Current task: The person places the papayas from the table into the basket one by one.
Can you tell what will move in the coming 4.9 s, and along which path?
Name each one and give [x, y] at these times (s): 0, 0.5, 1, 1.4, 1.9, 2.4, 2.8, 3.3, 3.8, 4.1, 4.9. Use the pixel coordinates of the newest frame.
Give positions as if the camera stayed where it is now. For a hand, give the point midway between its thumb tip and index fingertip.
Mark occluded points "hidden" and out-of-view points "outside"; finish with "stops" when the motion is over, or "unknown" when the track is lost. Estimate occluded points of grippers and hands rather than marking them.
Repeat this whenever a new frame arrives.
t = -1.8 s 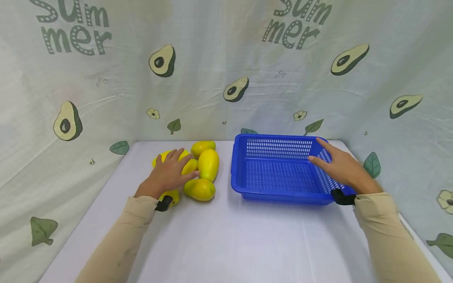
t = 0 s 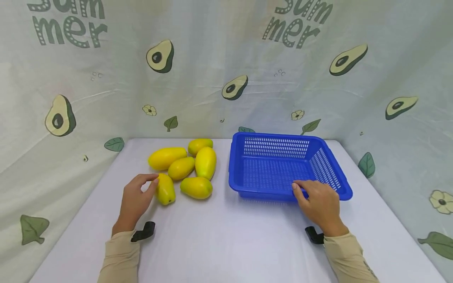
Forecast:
yellow papaya: [166, 189] [160, 185] [161, 187] [160, 185] [158, 184] [155, 182] [155, 183] [155, 183] [151, 181] [154, 180] [157, 178]
left hand: [154, 178] [153, 179] [156, 183] [155, 183] [152, 182] [151, 180] [152, 183] [150, 182] [144, 178] [148, 178] [149, 175]
right hand: [298, 187] [298, 187] [299, 188] [298, 189] [294, 194] stops

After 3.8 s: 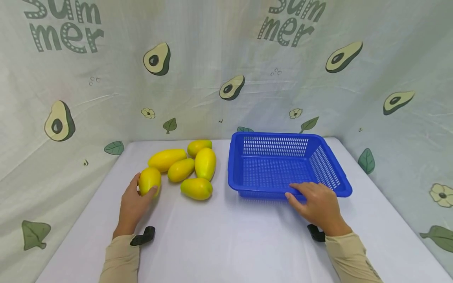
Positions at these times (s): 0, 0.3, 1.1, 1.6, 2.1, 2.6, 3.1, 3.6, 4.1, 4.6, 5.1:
yellow papaya: [150, 182] [153, 182] [156, 179] [157, 172] [171, 165] [176, 161] [179, 157] [198, 151] [215, 146] [227, 144] [243, 143]
left hand: [144, 181] [147, 180] [148, 177] [150, 169] [164, 162] [170, 156] [175, 154] [194, 147] [214, 142] [226, 139] [244, 140]

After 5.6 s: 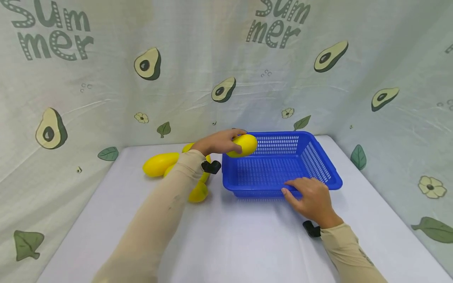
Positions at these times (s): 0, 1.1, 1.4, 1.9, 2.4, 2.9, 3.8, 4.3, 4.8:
yellow papaya: [242, 145] [257, 147] [261, 147] [302, 172] stops
left hand: [245, 142] [262, 144] [266, 144] [266, 142] [252, 143] [234, 143] [204, 169] [184, 175] [181, 181]

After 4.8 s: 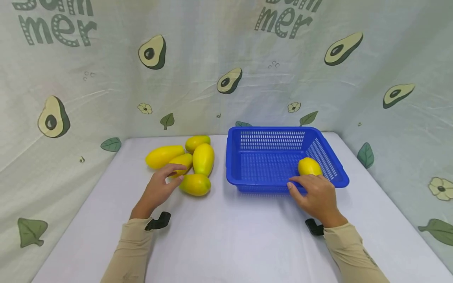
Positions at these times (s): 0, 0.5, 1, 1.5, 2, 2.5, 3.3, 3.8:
left hand: [184, 174] [183, 178] [188, 183] [189, 184] [192, 186] stops

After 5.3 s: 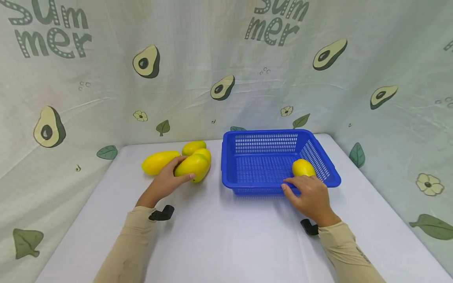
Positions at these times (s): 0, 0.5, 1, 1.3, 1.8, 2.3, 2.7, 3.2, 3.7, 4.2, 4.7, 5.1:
yellow papaya: [192, 167] [204, 154] [221, 146] [229, 142] [237, 141] [249, 134] [253, 136] [257, 134] [264, 133] [271, 135] [273, 133] [280, 136]
left hand: [190, 167] [205, 152] [221, 145] [230, 142] [239, 140] [251, 134] [256, 134] [259, 132] [266, 132] [273, 135] [274, 133] [281, 137]

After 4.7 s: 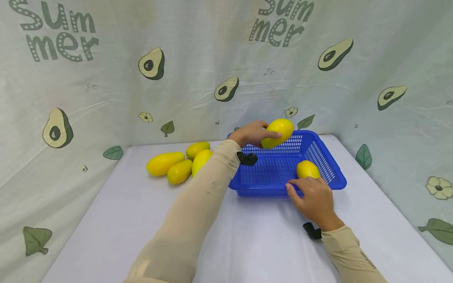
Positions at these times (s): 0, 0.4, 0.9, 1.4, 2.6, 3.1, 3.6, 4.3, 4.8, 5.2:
yellow papaya: [277, 134] [284, 136] [285, 140] [286, 135] [272, 156] stops
left hand: [279, 134] [285, 138] [286, 141] [288, 137] [266, 143] [262, 145] [253, 143] [230, 144] [204, 151] [187, 155]

